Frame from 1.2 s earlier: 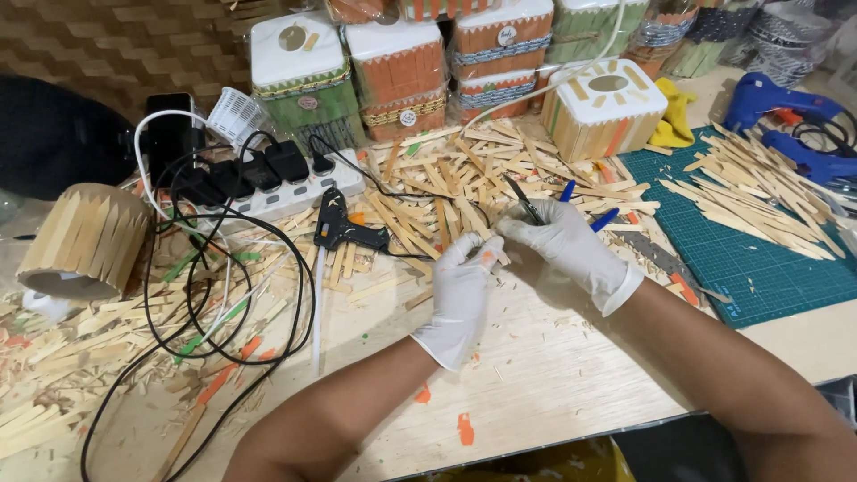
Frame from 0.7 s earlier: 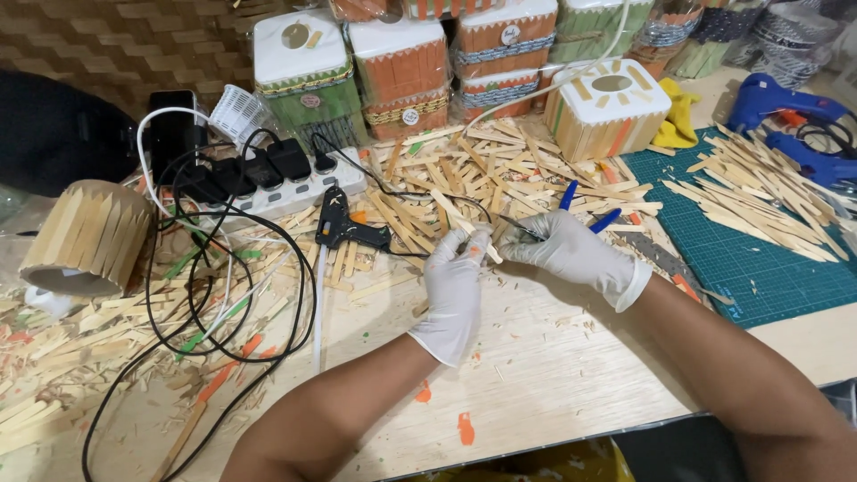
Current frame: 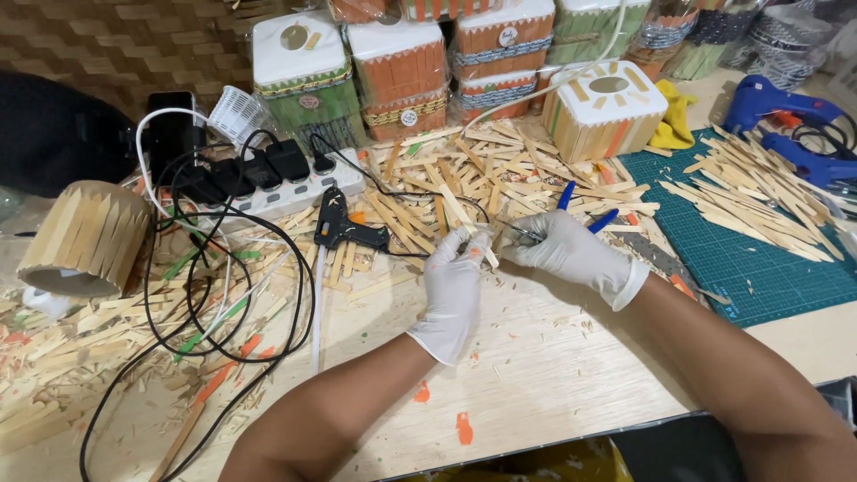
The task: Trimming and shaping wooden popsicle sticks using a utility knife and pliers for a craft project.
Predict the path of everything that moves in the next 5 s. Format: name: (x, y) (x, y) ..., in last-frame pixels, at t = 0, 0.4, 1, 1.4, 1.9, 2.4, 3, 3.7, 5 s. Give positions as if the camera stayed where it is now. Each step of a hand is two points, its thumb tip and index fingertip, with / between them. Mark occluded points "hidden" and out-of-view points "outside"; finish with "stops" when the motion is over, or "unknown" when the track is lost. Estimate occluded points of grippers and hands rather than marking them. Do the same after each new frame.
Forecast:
utility knife with dark blade: (525, 233) (555, 191) (524, 214) (519, 219) (517, 226) (510, 226) stops
pale wooden popsicle stick: (469, 225) (483, 222) (495, 239) (489, 245) (489, 253) (484, 253) (451, 236) stops
left hand: (494, 231)/(484, 222) (509, 240)/(496, 228) (495, 248)/(507, 252) (489, 233)/(504, 241) (494, 243)/(499, 253) (486, 241)/(493, 248) (486, 225)/(465, 220) (479, 228)/(473, 231) (487, 230)/(480, 236)
right hand: (494, 257)/(499, 255) (534, 208)/(540, 189) (510, 214)/(517, 222) (510, 224)/(524, 224) (506, 233)/(532, 224) (496, 244)/(520, 219) (499, 238)/(517, 219) (496, 244)/(514, 221) (498, 246)/(517, 219)

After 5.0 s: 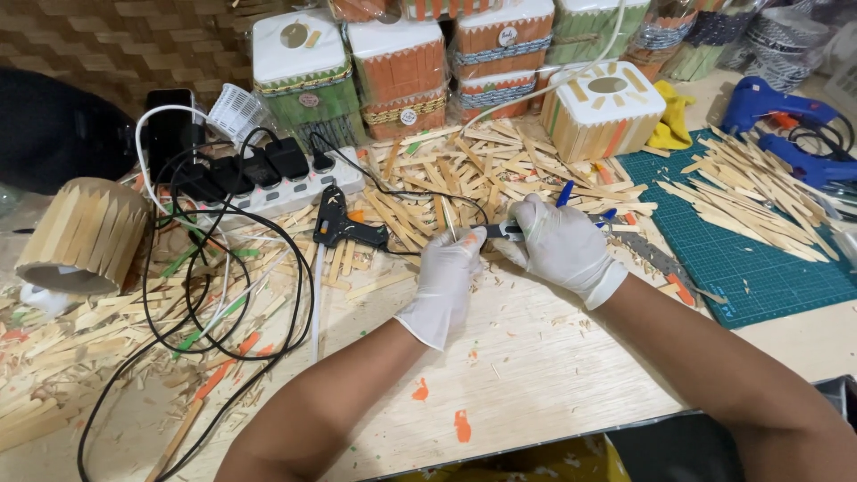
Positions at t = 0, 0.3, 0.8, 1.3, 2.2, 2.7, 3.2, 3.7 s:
utility knife with dark blade: (506, 230) (505, 229) (521, 217) (514, 227) (513, 237) (544, 199) (516, 233) (516, 243)
pale wooden popsicle stick: (453, 233) (451, 231) (480, 227) (498, 256) (489, 274) (501, 260) (494, 273) (496, 291)
left hand: (486, 230)/(480, 236) (484, 230)/(478, 234) (481, 229)/(494, 233) (492, 242)/(501, 248) (497, 262)/(495, 266) (497, 245)/(516, 270) (500, 244)/(508, 252) (501, 258)/(505, 270)
right hand: (497, 246)/(516, 219) (495, 244)/(515, 221) (514, 224)/(527, 221) (509, 236)/(523, 227) (502, 247)/(525, 230) (535, 209)/(550, 202) (508, 242)/(528, 232) (509, 251)/(528, 237)

